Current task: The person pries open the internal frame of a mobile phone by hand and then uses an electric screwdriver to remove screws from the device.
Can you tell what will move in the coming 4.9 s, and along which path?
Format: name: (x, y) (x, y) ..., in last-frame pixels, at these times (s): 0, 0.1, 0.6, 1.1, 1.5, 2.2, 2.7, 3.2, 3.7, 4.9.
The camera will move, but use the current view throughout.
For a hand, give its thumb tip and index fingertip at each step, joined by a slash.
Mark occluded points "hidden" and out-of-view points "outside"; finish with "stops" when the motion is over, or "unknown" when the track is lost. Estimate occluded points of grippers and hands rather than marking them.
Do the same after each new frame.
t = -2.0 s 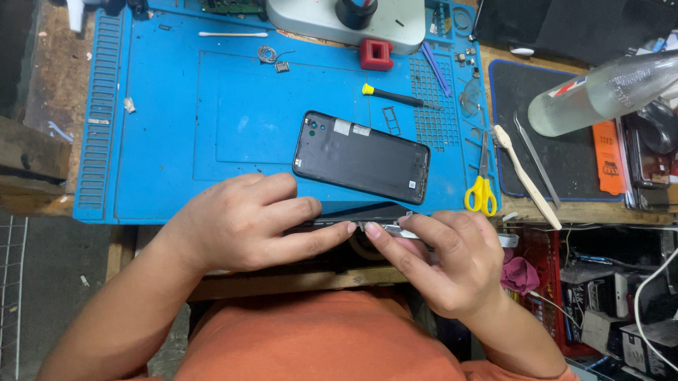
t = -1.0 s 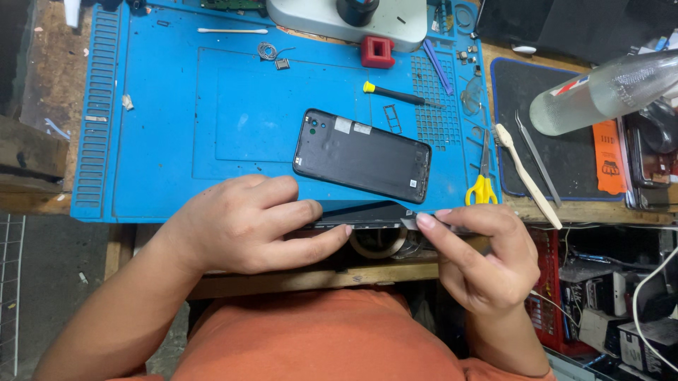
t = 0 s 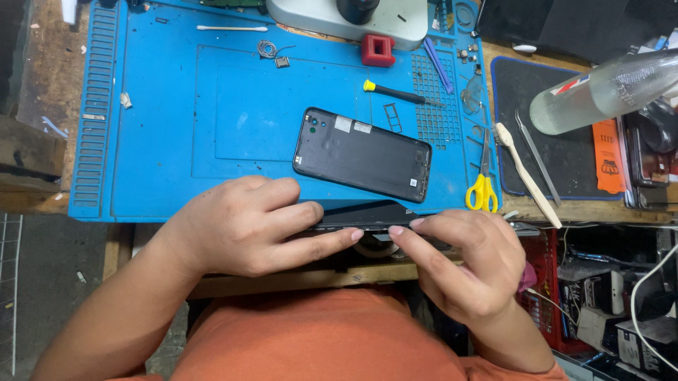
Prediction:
flat metal pry blade tool: (466, 230) (461, 230) (458, 232) (479, 233) (477, 213) (477, 215) (460, 224) (478, 224) (539, 162) (527, 158)
left hand: (313, 239)/(361, 232) (317, 244)/(360, 233) (323, 257)/(359, 235) (322, 255)/(359, 234) (323, 256)/(360, 236) (327, 264)/(357, 238) (328, 265)/(355, 238) (326, 258)/(356, 237) (311, 231)/(365, 232) (316, 234)/(341, 226)
right hand: (418, 239)/(397, 227) (413, 240)/(392, 226) (407, 237)/(384, 222) (406, 243)/(383, 219) (403, 234)/(382, 220) (404, 236)/(388, 213) (393, 241)/(379, 221) (412, 232)/(404, 222) (541, 169)/(544, 146) (492, 174)/(500, 173)

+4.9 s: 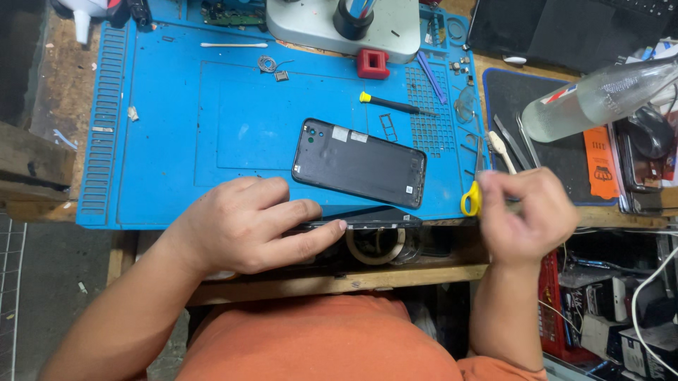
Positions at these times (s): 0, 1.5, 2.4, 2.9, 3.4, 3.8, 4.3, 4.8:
right hand: (485, 176)/(492, 176) (375, 237)/(367, 224) (375, 236)/(366, 220) stops

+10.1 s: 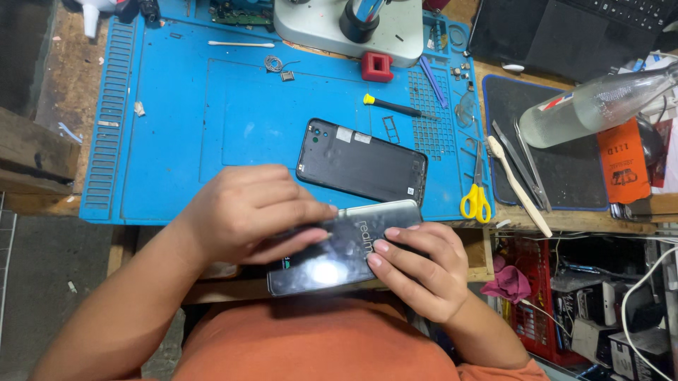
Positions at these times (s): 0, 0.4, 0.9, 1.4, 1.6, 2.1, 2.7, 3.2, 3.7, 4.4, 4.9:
black Realme smartphone: (345, 249) (351, 252) (347, 213) (348, 211) (349, 213) (349, 211) (349, 216) stops
left hand: (321, 239)/(327, 217) (333, 245)/(350, 179) (343, 230)/(336, 202) (344, 227)/(338, 201) (345, 228)/(341, 202) (348, 233)/(338, 203) (346, 235)/(338, 201) (347, 236)/(340, 202) (347, 236)/(340, 202) (347, 238)/(339, 202) (348, 231)/(339, 196)
right hand: (377, 260)/(373, 255) (377, 266)/(373, 268) (411, 195)/(407, 196) (375, 239)/(433, 161) (381, 207)/(414, 158) (353, 210)/(397, 141) (372, 186)/(385, 150) (373, 188)/(385, 148) (373, 186)/(385, 148) (341, 213)/(382, 149) (410, 148)/(403, 132)

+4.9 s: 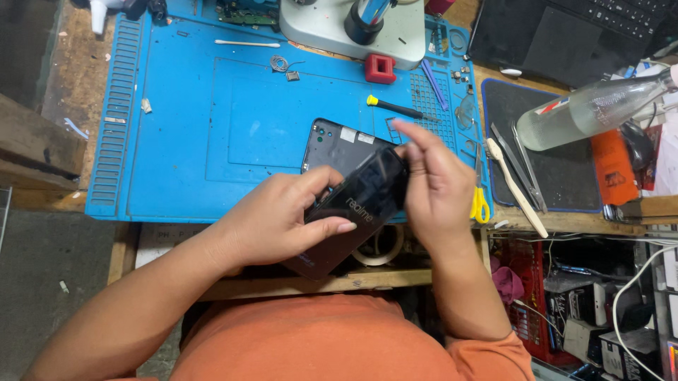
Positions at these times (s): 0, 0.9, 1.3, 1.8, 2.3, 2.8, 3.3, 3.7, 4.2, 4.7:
black Realme smartphone: (347, 214) (347, 195) (347, 196) (350, 194) (344, 191) (339, 180) (343, 185) (347, 190) (347, 195) (349, 199)
left hand: (348, 228)/(339, 194) (330, 188)/(341, 174) (330, 188)/(339, 175) (335, 196)/(336, 183) (343, 215)/(336, 170) (342, 204)/(327, 156) (346, 213)/(327, 166) (349, 218)/(329, 174) (348, 222)/(328, 178) (347, 224)/(328, 184)
right hand: (410, 146)/(403, 130) (308, 308)/(306, 273) (415, 195)/(426, 164) (366, 241)/(380, 180) (354, 237)/(376, 172) (364, 232)/(361, 197) (360, 229)/(360, 206) (380, 199)/(377, 182) (378, 194)/(378, 185) (367, 193)/(404, 140)

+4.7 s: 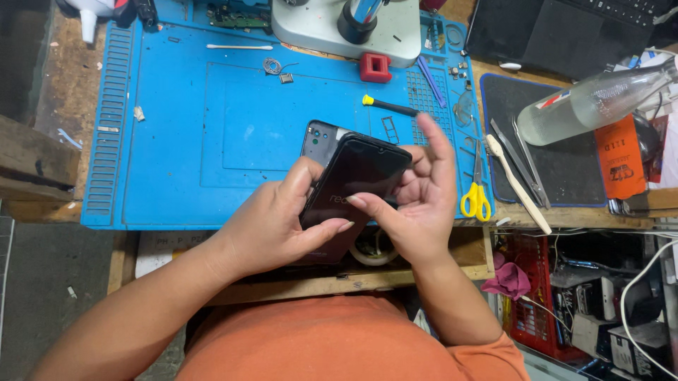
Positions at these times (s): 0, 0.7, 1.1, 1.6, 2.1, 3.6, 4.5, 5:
black Realme smartphone: (345, 201) (343, 202) (344, 207) (343, 199) (331, 188) stops
left hand: (344, 226)/(324, 187) (343, 227)/(323, 184) (346, 232)/(327, 188) (339, 220)/(330, 183) (328, 203)/(321, 168) (332, 212)/(321, 176) (330, 210)/(318, 175) (329, 207)/(319, 171)
right hand: (363, 195)/(400, 141) (340, 191)/(400, 112) (337, 175)/(372, 141) (458, 135)/(466, 128) (464, 153)/(470, 140) (436, 158)/(445, 139) stops

